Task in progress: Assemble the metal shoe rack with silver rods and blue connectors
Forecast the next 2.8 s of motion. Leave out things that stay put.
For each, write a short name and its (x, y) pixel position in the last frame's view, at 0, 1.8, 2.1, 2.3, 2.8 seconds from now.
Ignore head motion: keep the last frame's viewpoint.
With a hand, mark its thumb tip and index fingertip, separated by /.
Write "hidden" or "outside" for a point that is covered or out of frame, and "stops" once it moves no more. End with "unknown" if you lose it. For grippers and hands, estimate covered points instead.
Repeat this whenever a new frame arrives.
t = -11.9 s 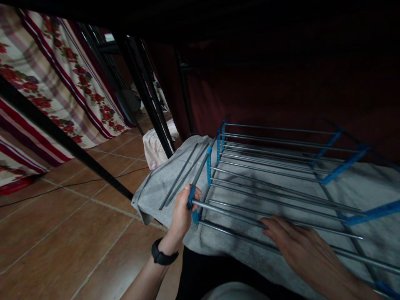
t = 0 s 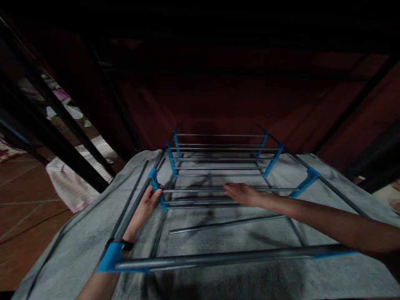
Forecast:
silver metal rod: (228, 189) (238, 183) (236, 180) stops
left hand: (163, 190)/(163, 189) (147, 174)/(153, 168) (153, 170)/(160, 175) (155, 172)/(160, 177) (155, 172)/(160, 169)
right hand: (226, 194)/(228, 196) (226, 186)/(231, 184) (226, 183)/(231, 182) stops

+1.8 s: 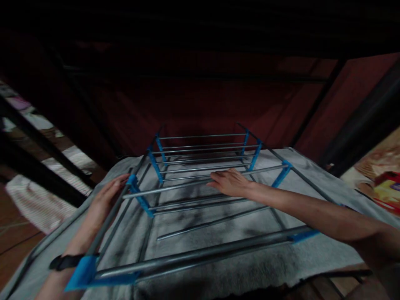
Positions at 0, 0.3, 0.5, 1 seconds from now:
left hand: (123, 182)/(131, 176) (130, 177)/(140, 181) (133, 179)/(138, 184) (133, 179)/(139, 176)

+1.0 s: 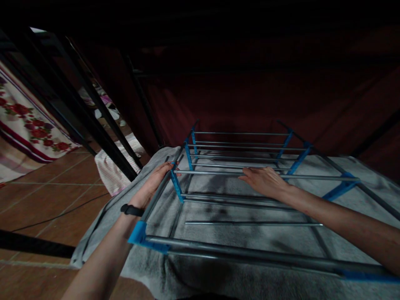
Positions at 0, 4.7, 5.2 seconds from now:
right hand: (241, 178)/(246, 178) (232, 182)/(235, 182) (232, 182)/(235, 182)

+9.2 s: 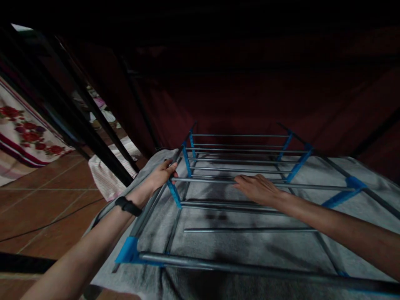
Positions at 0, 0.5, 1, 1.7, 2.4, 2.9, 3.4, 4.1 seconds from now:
right hand: (235, 187)/(239, 187) (235, 186)/(238, 187) (235, 186)/(236, 186) (234, 186)/(236, 187) (235, 190)/(229, 180) (269, 252)/(248, 230) (276, 249)/(256, 230) (241, 187)/(237, 184)

